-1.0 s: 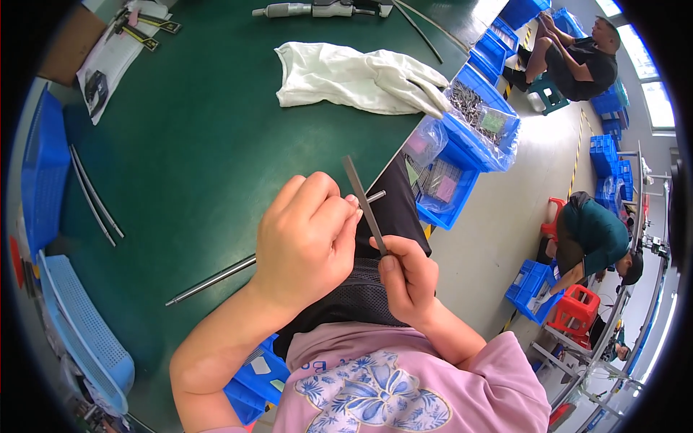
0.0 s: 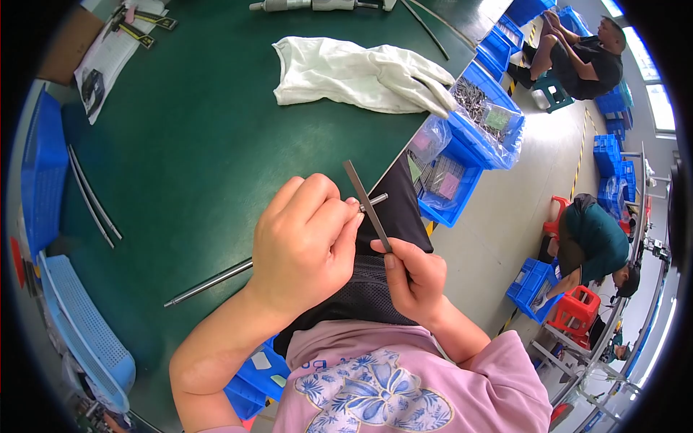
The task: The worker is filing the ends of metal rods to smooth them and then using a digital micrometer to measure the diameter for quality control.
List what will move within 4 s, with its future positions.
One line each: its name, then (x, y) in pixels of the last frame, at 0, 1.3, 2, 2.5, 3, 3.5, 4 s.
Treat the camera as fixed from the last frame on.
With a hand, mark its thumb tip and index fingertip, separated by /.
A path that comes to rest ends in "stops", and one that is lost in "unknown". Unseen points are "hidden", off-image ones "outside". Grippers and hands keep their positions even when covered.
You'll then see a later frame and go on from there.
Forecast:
flat gray metal file: (368, 209) (419, 201) (356, 206) (361, 214) (356, 206) (350, 198) (359, 214)
right hand: (390, 252)/(378, 241) (411, 258)/(416, 228) (380, 259)/(370, 247) (385, 257)/(370, 243) (384, 257)/(370, 244) (381, 249)/(366, 234) (378, 252)/(366, 236)

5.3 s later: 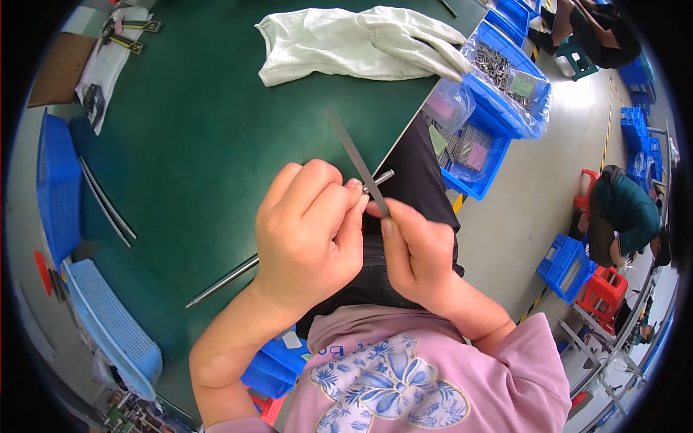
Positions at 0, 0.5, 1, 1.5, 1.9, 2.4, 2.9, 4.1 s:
flat gray metal file: (362, 168) (383, 199) (369, 177) (381, 194) (368, 178) (379, 197) (362, 177) (348, 153)
right hand: (389, 226)/(381, 209) (401, 240)/(394, 225) (409, 237)/(395, 221) (416, 246)/(404, 230) (413, 238)/(400, 224) (411, 248)/(403, 232) (395, 232)/(389, 216) (387, 224)/(383, 204)

